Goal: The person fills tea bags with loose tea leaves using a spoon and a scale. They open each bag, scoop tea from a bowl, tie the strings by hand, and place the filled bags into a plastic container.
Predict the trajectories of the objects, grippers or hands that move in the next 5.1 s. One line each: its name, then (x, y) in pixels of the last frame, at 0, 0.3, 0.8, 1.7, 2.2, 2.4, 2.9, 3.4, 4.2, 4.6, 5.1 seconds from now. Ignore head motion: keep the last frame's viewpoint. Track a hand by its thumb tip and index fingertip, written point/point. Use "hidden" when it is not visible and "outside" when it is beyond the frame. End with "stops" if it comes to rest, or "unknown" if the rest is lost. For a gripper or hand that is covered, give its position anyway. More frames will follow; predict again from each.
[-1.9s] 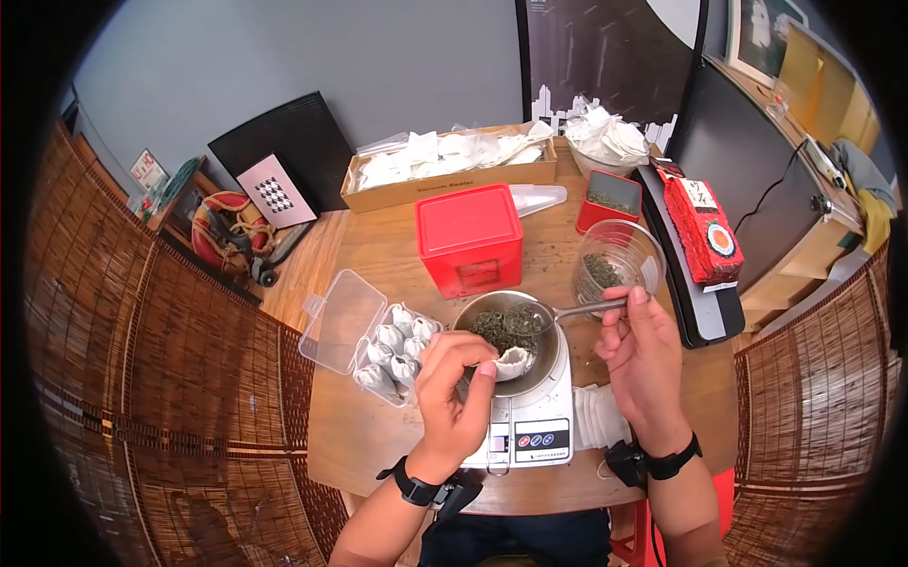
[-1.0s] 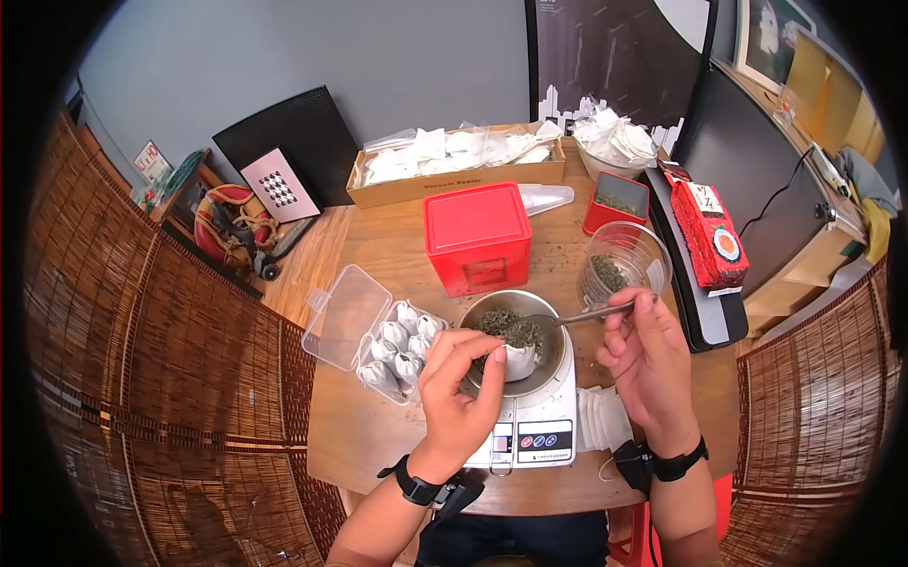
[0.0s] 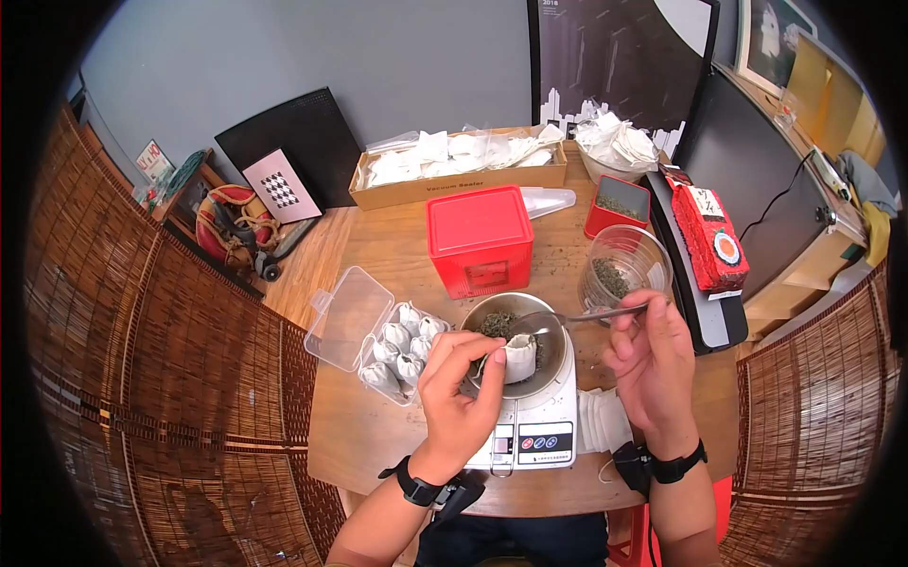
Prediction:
metal spoon: (582, 319) (591, 320) (602, 317) (563, 328) (588, 314) (586, 316) (573, 324) (570, 326) (583, 337) (576, 351) (554, 337)
white drawstring tea bag: (519, 359) (516, 357) (511, 354) (498, 360) (516, 363) (516, 360) (510, 360) (508, 356) (507, 355) (487, 350) (480, 348)
left hand: (499, 353)/(500, 344) (495, 353)/(497, 342) (494, 354)/(495, 341) (470, 359)/(474, 347) (496, 358)/(502, 350) (493, 356)/(498, 347) (489, 352)/(491, 341) (488, 351)/(490, 341) (485, 346)/(487, 335) (462, 351)/(462, 335) (451, 354)/(451, 337)
right hand: (662, 297)/(629, 300) (661, 301)/(628, 304) (666, 303)/(637, 305) (598, 318)/(581, 319) (647, 296)/(623, 298) (647, 297)/(623, 298) (632, 311)/(609, 308) (635, 319)/(609, 313) (637, 326)/(609, 324) (615, 317)/(603, 325) (581, 327)/(570, 329)

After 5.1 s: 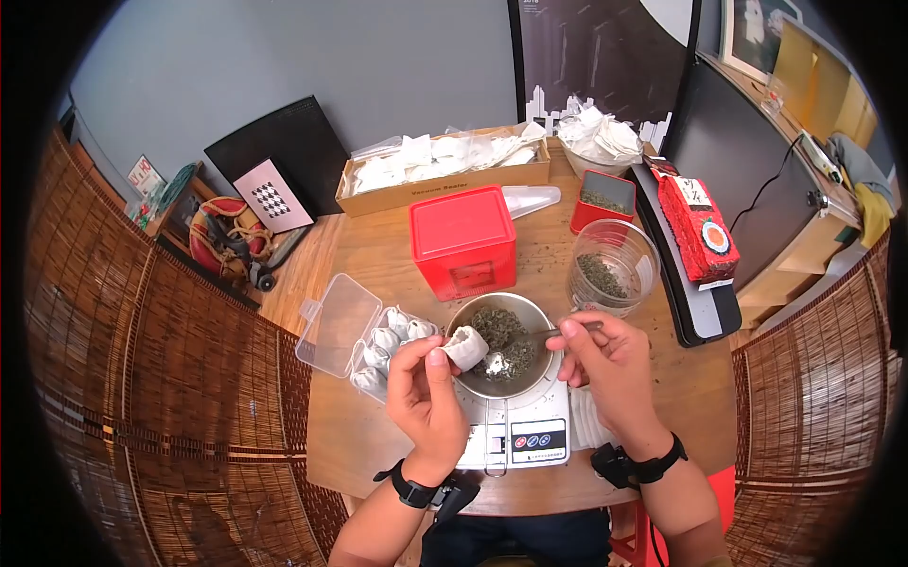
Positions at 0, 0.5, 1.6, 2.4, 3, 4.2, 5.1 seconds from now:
metal spoon: (541, 335) (553, 324) (562, 325) (557, 346) (553, 353) (559, 322) (547, 336)
white drawstring tea bag: (465, 349) (492, 360) (492, 357) (490, 355) (472, 347) (488, 358) (484, 354)
left hand: (437, 356)/(436, 339) (471, 353)/(473, 345) (475, 347)/(475, 335) (470, 345)/(471, 333) (446, 354)/(447, 339) (468, 349)/(470, 339) (461, 347)/(462, 336)
right hand: (567, 324)/(557, 326) (594, 307)/(578, 311) (611, 323)/(597, 319) (587, 358)/(581, 340) (574, 340)/(573, 340) (619, 307)/(601, 307) (594, 348)/(578, 337)

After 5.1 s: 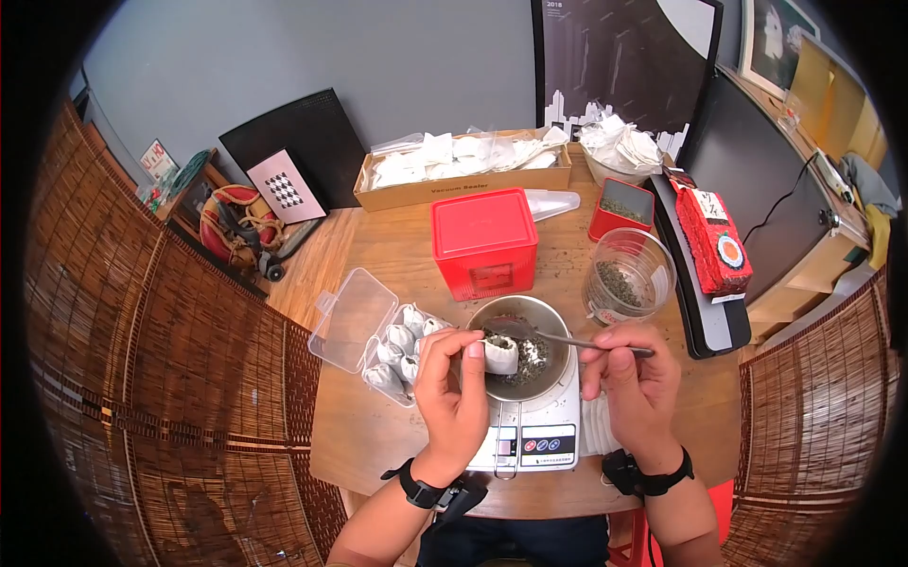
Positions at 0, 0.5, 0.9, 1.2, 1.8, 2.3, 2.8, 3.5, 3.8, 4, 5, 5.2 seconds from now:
metal spoon: (567, 342) (582, 349) (562, 347) (565, 337) (590, 326) (589, 343) (588, 356) (583, 364) (570, 372) (572, 372) (543, 336) (535, 338)
white drawstring tea bag: (501, 356) (491, 350) (487, 364) (497, 369) (513, 365) (511, 365) (509, 363) (507, 361) (504, 363) (505, 362) (518, 376) (521, 376)
left hand: (478, 349)/(480, 337) (467, 353)/(469, 343) (459, 358)/(462, 344) (467, 363)/(469, 347) (492, 354)/(496, 342) (489, 352)/(493, 341) (487, 350)/(491, 337) (483, 348)/(484, 334) (481, 346)/(482, 334) (481, 345)/(483, 334) (498, 365)/(505, 348) (503, 369)/(505, 347)
right hand: (613, 355)/(598, 343) (617, 328)/(607, 331) (582, 335)/(574, 339) (596, 325)/(583, 328) (649, 312)/(628, 316) (647, 334)/(625, 333) (631, 371)/(615, 355) (619, 387)/(614, 370) (608, 390)/(602, 374) (600, 390)/(596, 373) (540, 380)/(541, 358) (537, 376)/(541, 363)

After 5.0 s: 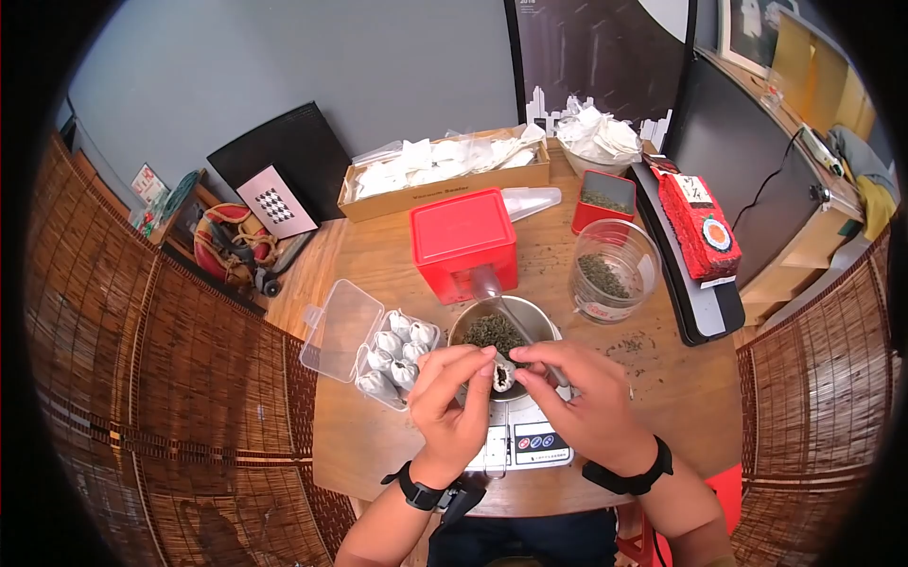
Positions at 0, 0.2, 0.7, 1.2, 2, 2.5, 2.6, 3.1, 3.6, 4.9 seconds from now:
metal spoon: (524, 333) (515, 336) (516, 329) (526, 320) (538, 348) (536, 347) (545, 338) (558, 341) (556, 348) (559, 320)
white drawstring tea bag: (502, 374) (505, 374) (512, 366) (513, 368) (473, 348) (471, 347) (471, 347) (474, 357) (486, 371) (500, 370)
left hand: (483, 365)/(488, 348) (488, 369)/(488, 346) (493, 375)/(492, 340) (497, 367)/(498, 360) (449, 358)/(450, 344) (447, 358)/(449, 346) (446, 358)/(448, 347) (449, 358)/(450, 350) (474, 361)/(471, 360) (484, 354)/(483, 357)
right hand: (524, 377)/(522, 356) (521, 374)/(523, 360) (527, 371)/(529, 357) (532, 366)/(528, 344) (560, 333)/(549, 339) (557, 337)/(543, 342) (576, 324)/(561, 331) (581, 326)/(572, 337) (567, 350)/(570, 351) (613, 302)/(585, 305)

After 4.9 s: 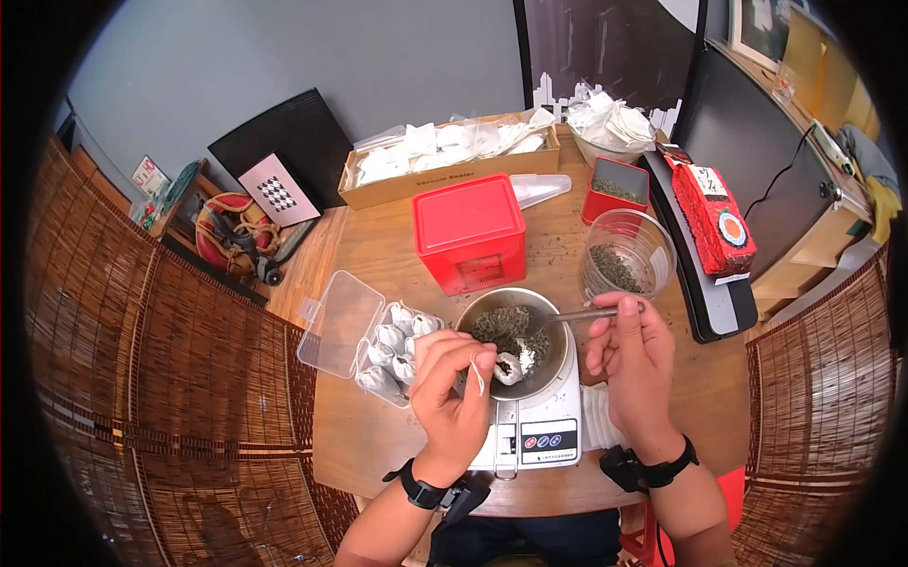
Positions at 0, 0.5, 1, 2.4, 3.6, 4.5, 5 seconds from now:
metal spoon: (570, 316) (578, 314) (585, 313) (582, 348) (569, 324) (580, 348) (578, 359)
left hand: (491, 352)/(490, 354) (496, 354)/(489, 344) (499, 353)/(495, 340) (496, 350)/(492, 338) (475, 352)/(475, 342) (486, 351)/(480, 334) (482, 349)/(481, 332)
right hand: (628, 298)/(598, 300) (654, 293)/(618, 298) (670, 294)/(631, 298) (649, 374)/(614, 351) (619, 304)/(593, 312) (643, 357)/(615, 345) (632, 388)/(607, 363)

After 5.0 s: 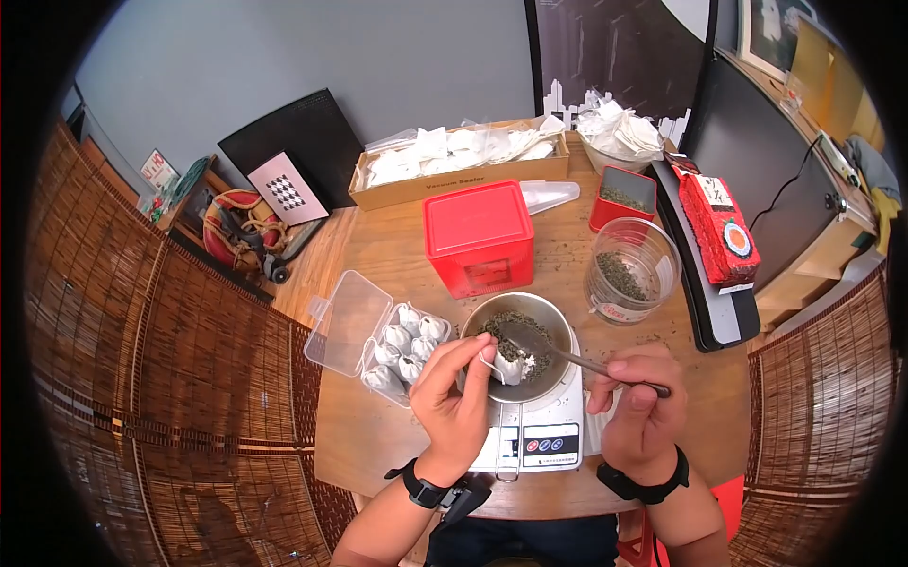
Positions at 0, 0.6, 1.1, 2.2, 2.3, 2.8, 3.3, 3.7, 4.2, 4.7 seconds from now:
metal spoon: (582, 363) (583, 361) (584, 358) (574, 348) (574, 354) (559, 369) (545, 370) stops
white drawstring tea bag: (508, 367) (507, 365) (507, 363) (507, 363) (506, 364) (504, 368) (500, 365) (494, 363) (377, 365) (381, 391)
left hand: (488, 352)/(487, 335) (488, 352)/(483, 336) (488, 351)/(483, 336) (484, 351)/(483, 338) (483, 353)/(483, 339) (460, 353)/(459, 342) (467, 354)/(465, 339) (479, 359)/(478, 348) (480, 357)/(466, 332) (527, 359)/(496, 312)
right hand: (634, 393)/(610, 368) (631, 387)/(611, 370) (624, 380)/(611, 365) (589, 350)/(587, 343) (579, 355)/(581, 351) (562, 374)/(577, 359) (561, 387)/(577, 359) (496, 373)/(494, 352) (415, 362)/(402, 348) (386, 376)/(393, 368)

